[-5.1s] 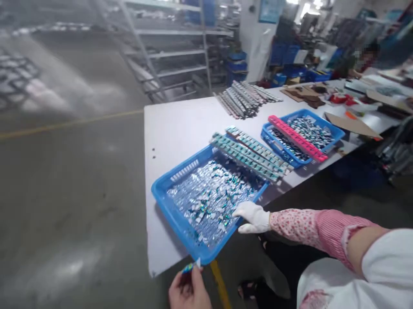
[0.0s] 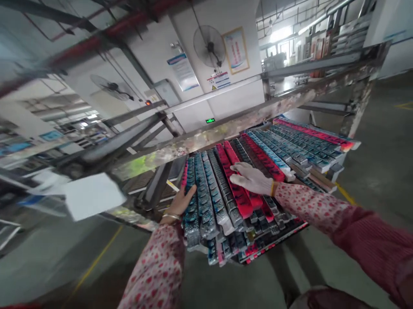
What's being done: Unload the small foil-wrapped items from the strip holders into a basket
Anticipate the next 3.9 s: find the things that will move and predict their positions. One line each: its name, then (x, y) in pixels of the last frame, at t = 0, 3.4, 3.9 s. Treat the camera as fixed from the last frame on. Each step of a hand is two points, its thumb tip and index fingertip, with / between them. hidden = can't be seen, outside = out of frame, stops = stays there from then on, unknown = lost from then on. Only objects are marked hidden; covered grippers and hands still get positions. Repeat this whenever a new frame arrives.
bunch of pink strip holders: hidden (304, 202) (306, 210)
right hand: (233, 182)/(232, 171) (309, 214)/(312, 210) (321, 231)/(319, 229)

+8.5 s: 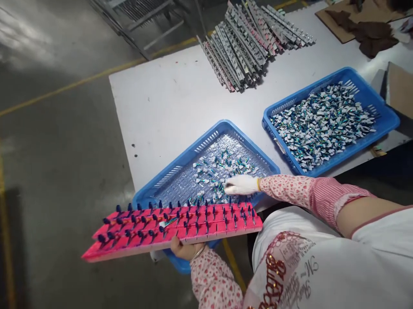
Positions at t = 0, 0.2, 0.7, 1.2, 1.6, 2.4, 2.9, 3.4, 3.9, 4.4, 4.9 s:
bunch of pink strip holders: (176, 228) (177, 226) (178, 225) (180, 225) (183, 222) (191, 217) (191, 218) (181, 225) (185, 228) (188, 226) (173, 229)
small teal foil-wrapped item: hidden hidden hidden hidden (182, 232) (168, 239) hidden hidden hidden hidden hidden
left hand: (176, 232)/(172, 219) (172, 232)/(169, 219) (172, 229)/(171, 217) (172, 231)/(173, 218) (175, 231)/(174, 217) (180, 225)/(179, 213) (183, 222)/(182, 213) (176, 229)/(174, 218) (171, 240)/(164, 221) (177, 237)/(174, 218) (158, 251)/(160, 220)
right hand: (225, 194)/(227, 190) (228, 207)/(231, 199) (225, 185)/(228, 183) (227, 203)/(230, 204) (228, 188)/(231, 193) (214, 194)/(219, 194) (223, 225)/(230, 217) (230, 204)/(236, 199) (227, 181)/(230, 179) (238, 244)/(212, 209) (245, 234)/(216, 206)

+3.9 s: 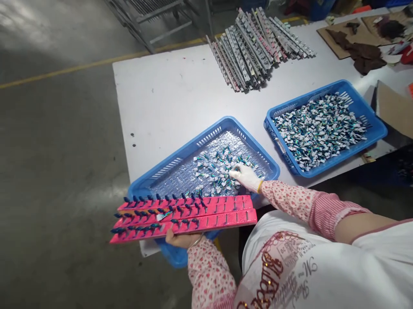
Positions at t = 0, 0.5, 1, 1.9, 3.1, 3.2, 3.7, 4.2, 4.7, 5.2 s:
bunch of pink strip holders: (185, 217) (188, 216) (174, 216) (192, 210) (183, 234) (185, 232) (188, 233) (188, 230) (191, 228) (193, 226)
left hand: (170, 228)/(164, 209) (175, 226)/(174, 207) (159, 236)/(162, 206) (179, 217)/(182, 196) (169, 244)/(168, 226) (170, 243)/(172, 223) (171, 242)/(172, 224) (172, 239)/(178, 221) (181, 235)/(184, 217) (180, 234)/(181, 218)
right hand: (229, 175)/(231, 174) (238, 235)/(213, 201) (244, 227)/(217, 198) (201, 190)/(205, 190) (195, 201)/(200, 195) (187, 214)/(193, 209) (184, 195)/(190, 195) (188, 246)/(195, 235) (169, 210)/(181, 204) (175, 199)/(182, 191)

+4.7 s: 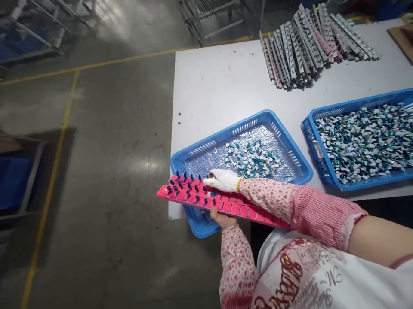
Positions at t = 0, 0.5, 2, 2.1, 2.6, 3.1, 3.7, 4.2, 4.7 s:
bunch of pink strip holders: (221, 202) (222, 201) (224, 195) (226, 197) (226, 201) (222, 211) (218, 211) (219, 206) (215, 206)
left hand: (212, 205)/(215, 191) (211, 204)/(212, 191) (221, 194)/(224, 184) (220, 196)/(222, 187) (223, 203)/(225, 193) (215, 215)/(216, 202) (213, 216)/(214, 201) (215, 208)/(218, 199) (217, 208)/(217, 199)
right hand: (205, 181)/(213, 180) (211, 173)/(215, 169) (210, 166)/(210, 172) (213, 157)/(214, 161) (189, 174)/(198, 175) (203, 165)/(205, 171) (185, 166)/(186, 167) (177, 189)/(187, 182) (171, 185)/(174, 181)

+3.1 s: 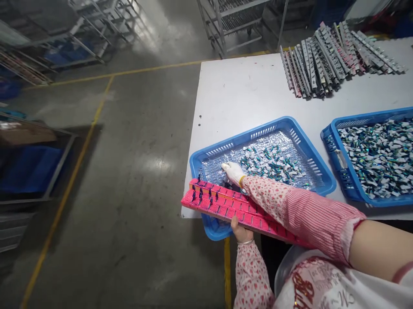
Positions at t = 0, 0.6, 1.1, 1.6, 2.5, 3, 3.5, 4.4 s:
bunch of pink strip holders: (240, 212) (237, 211) (238, 207) (234, 206) (238, 203) (239, 203) (240, 207) (275, 202)
left hand: (234, 215)/(233, 202) (232, 216)/(232, 201) (234, 208)/(236, 200) (236, 208)/(235, 199) (235, 204)/(236, 198) (237, 201)/(238, 198) (226, 206)/(225, 199) (249, 194)/(254, 187)
right hand: (222, 165)/(223, 171) (207, 163)/(207, 165) (200, 184)/(208, 179) (195, 180)/(197, 176) (212, 158)/(213, 158) (195, 169)/(200, 172) (222, 169)/(226, 161) (309, 226)/(291, 189)

